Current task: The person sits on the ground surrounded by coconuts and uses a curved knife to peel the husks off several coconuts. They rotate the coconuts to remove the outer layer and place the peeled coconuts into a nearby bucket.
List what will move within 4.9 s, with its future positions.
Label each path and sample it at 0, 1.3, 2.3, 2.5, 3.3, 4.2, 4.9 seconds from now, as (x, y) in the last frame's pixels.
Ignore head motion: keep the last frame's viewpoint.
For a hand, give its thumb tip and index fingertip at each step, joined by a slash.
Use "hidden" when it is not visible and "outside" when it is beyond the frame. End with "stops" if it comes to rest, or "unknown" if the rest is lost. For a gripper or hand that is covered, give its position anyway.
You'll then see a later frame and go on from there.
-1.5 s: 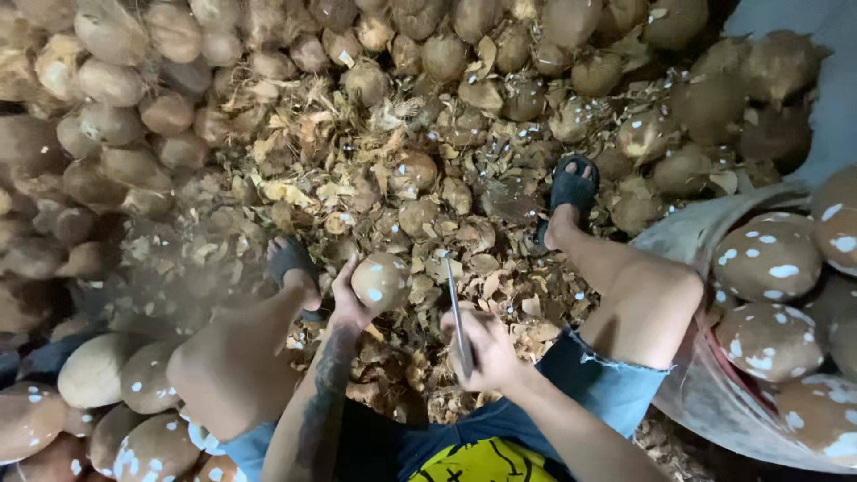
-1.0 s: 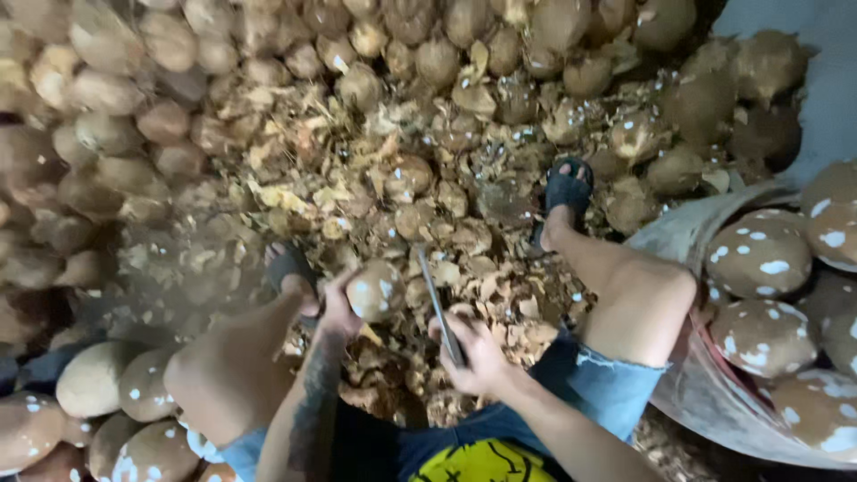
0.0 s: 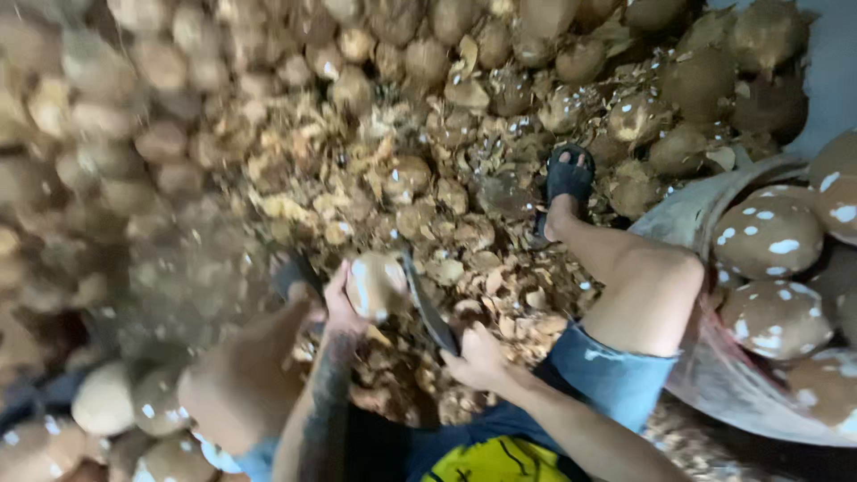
curved knife: (428, 305) (430, 349) (426, 305) (418, 317) (416, 341) (425, 302) (431, 305)
left hand: (350, 273)/(374, 272) (353, 278)/(374, 273) (347, 272)/(370, 270) (344, 278)/(373, 276) (344, 269)/(366, 272) (359, 270)/(378, 272) (370, 271)/(384, 281)
right hand: (448, 361)/(455, 358) (439, 377)/(432, 343) (436, 356)/(432, 335) (434, 351)/(439, 353) (439, 372)/(427, 343) (446, 350)/(446, 337) (453, 353)/(453, 342)

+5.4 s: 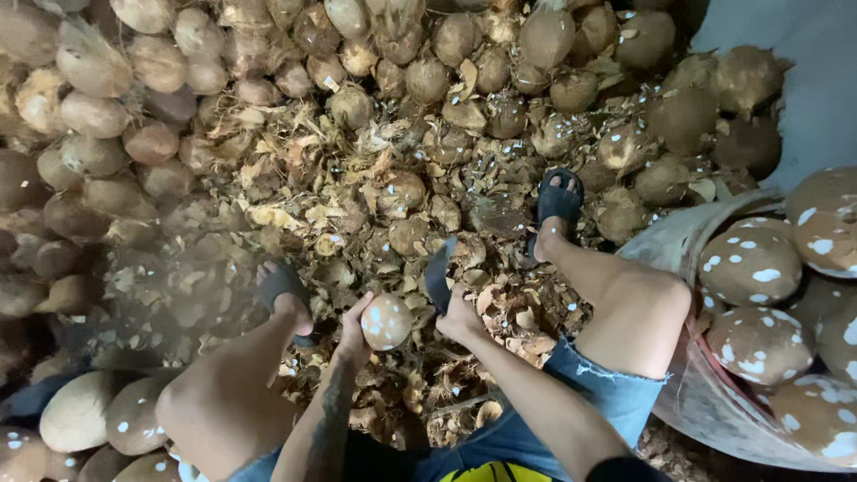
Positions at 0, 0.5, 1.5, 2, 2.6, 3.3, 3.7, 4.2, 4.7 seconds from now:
peeled coconut with white spots: (386, 321) (386, 321) (375, 287) (153, 392) outside outside outside hidden hidden
curved knife: (439, 278) (442, 250) (436, 263) stops
left hand: (374, 294)/(391, 300) (375, 294)/(390, 305) (348, 260)/(369, 259) (11, 421)/(149, 335) outside outside outside (261, 215)/(309, 214) (330, 211)/(353, 229)
right hand: (435, 324)/(447, 306) (432, 272)/(450, 258) (384, 274)/(386, 266) (140, 424)/(183, 319) outside outside (81, 396)/(42, 374) (428, 152)/(427, 143) (485, 240)/(480, 196)

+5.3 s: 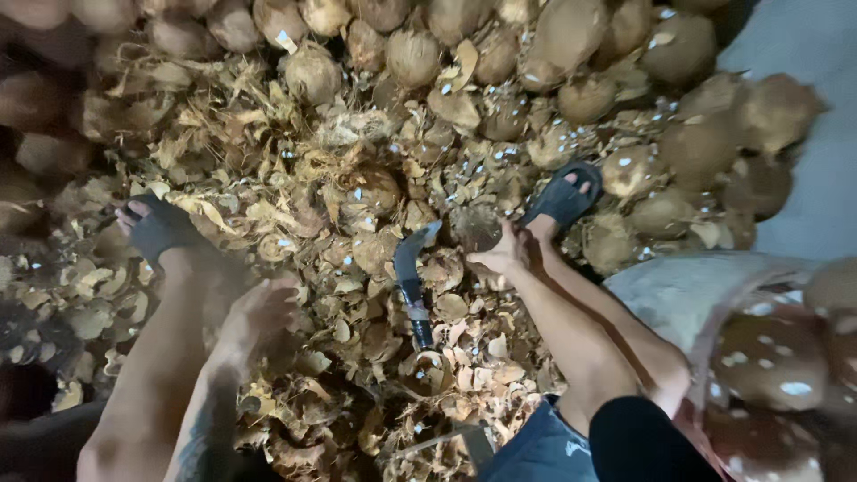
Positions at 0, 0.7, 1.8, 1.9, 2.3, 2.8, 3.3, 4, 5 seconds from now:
dark brown hairy coconut: (477, 228) (362, 383) (364, 405) (364, 404) (376, 398) (375, 402) (367, 368) (356, 380) (351, 357)
tuft of coconut fibre: hidden (359, 319) (388, 355) (386, 356) (380, 414) (373, 428) (558, 205) hidden hidden
left hand: (278, 288)/(300, 287) (363, 403)/(346, 316) (370, 439)/(367, 335) (373, 430)/(358, 327) (365, 314)/(383, 314) (347, 366)/(375, 319) (315, 370)/(346, 342) (357, 343)/(350, 330) (318, 344)/(345, 318)
right hand: (468, 267)/(496, 225) (390, 391)/(397, 313) (488, 292)/(425, 302) (493, 294)/(427, 300) (469, 313)/(377, 354) (458, 292)/(380, 349) (683, 215)/(637, 200) (354, 391)/(353, 376) (479, 244)/(481, 244)

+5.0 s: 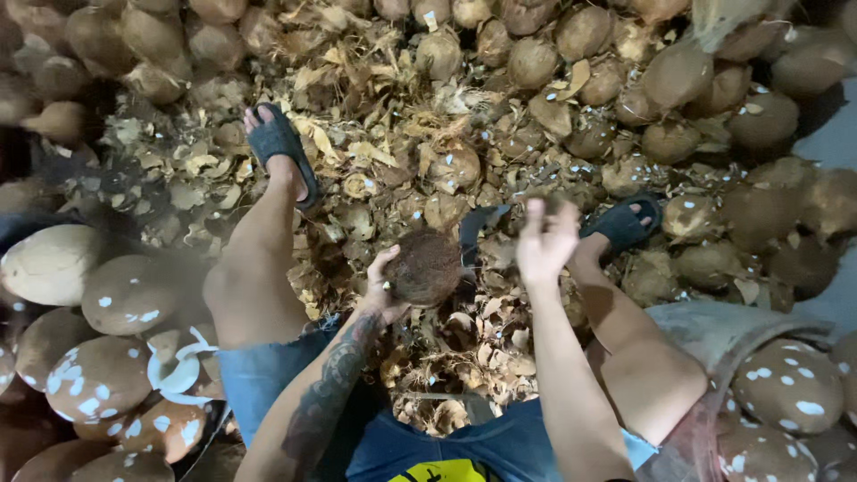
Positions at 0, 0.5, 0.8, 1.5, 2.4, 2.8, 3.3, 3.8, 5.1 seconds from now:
curved knife: (471, 237) (471, 237) (471, 237) (471, 237) (471, 237) (476, 222) (499, 274) (519, 332) (466, 350)
dark brown hairy coconut: (423, 266) (425, 276) (430, 276) (418, 274) (417, 282) (407, 268) (413, 271) (425, 274) (398, 277)
left hand: (393, 253)/(415, 245) (404, 269)/(425, 252) (416, 281)/(431, 256) (408, 253)/(408, 237) (324, 180)/(315, 185) (281, 120)/(261, 103) (361, 246)/(379, 214) (392, 261)/(415, 269) (368, 257)/(393, 253)
right hand: (561, 206)/(562, 208) (468, 243)/(471, 251) (454, 246)/(460, 248) (529, 116)/(541, 119) (424, 90)/(440, 74) (461, 279)/(479, 272) (464, 302)/(466, 296) (458, 308)/(457, 319) (441, 374)/(436, 374)

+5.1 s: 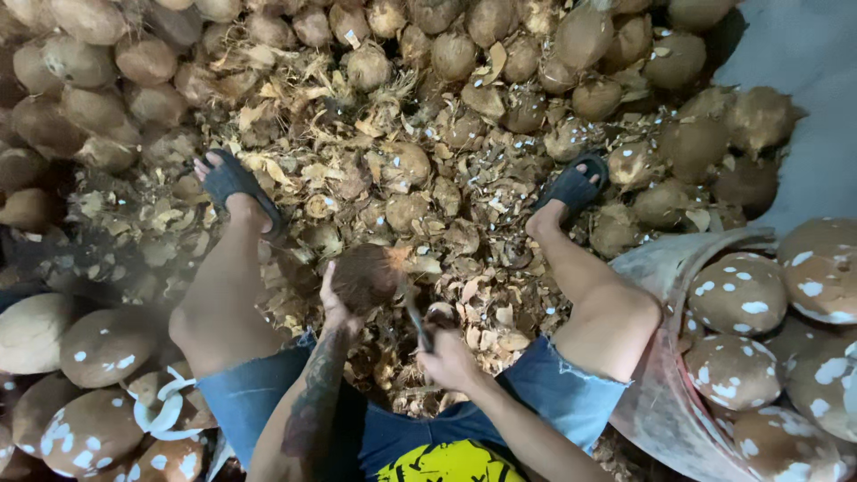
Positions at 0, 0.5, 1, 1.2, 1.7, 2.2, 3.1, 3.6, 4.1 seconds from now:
curved knife: (418, 319) (432, 338) (411, 302) (439, 313) (427, 339) (437, 315) (421, 312) (438, 326) (430, 346)
left hand: (332, 265)/(357, 258) (331, 262)/(359, 257) (342, 255)/(361, 257) (327, 263)/(356, 256) (340, 272)/(357, 264) (324, 268)/(349, 258) stops
right hand: (422, 359)/(416, 359) (420, 420)/(429, 415) (419, 361)/(418, 359) (426, 376)/(431, 378) (416, 360)/(418, 361) (447, 354)/(412, 354) (424, 365)/(422, 349) (424, 359)/(432, 369) (421, 382)/(420, 358)

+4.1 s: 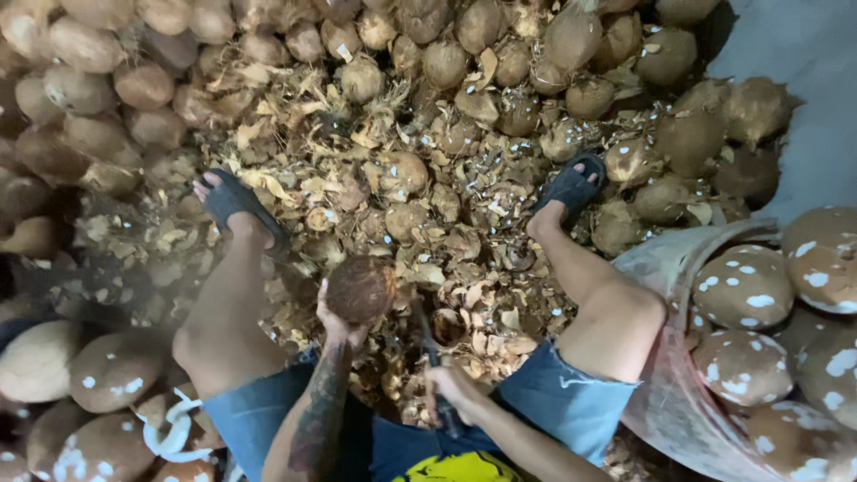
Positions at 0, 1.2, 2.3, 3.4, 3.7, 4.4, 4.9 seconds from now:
curved knife: (433, 355) (424, 335) (404, 332) (433, 385) (408, 320) (411, 341) (422, 370)
right hand: (427, 391)/(426, 367) (430, 386)/(428, 386) (417, 382)/(417, 377) (411, 384)/(418, 390) (420, 385)/(431, 388) (415, 423)/(416, 422) (412, 403)/(422, 399)

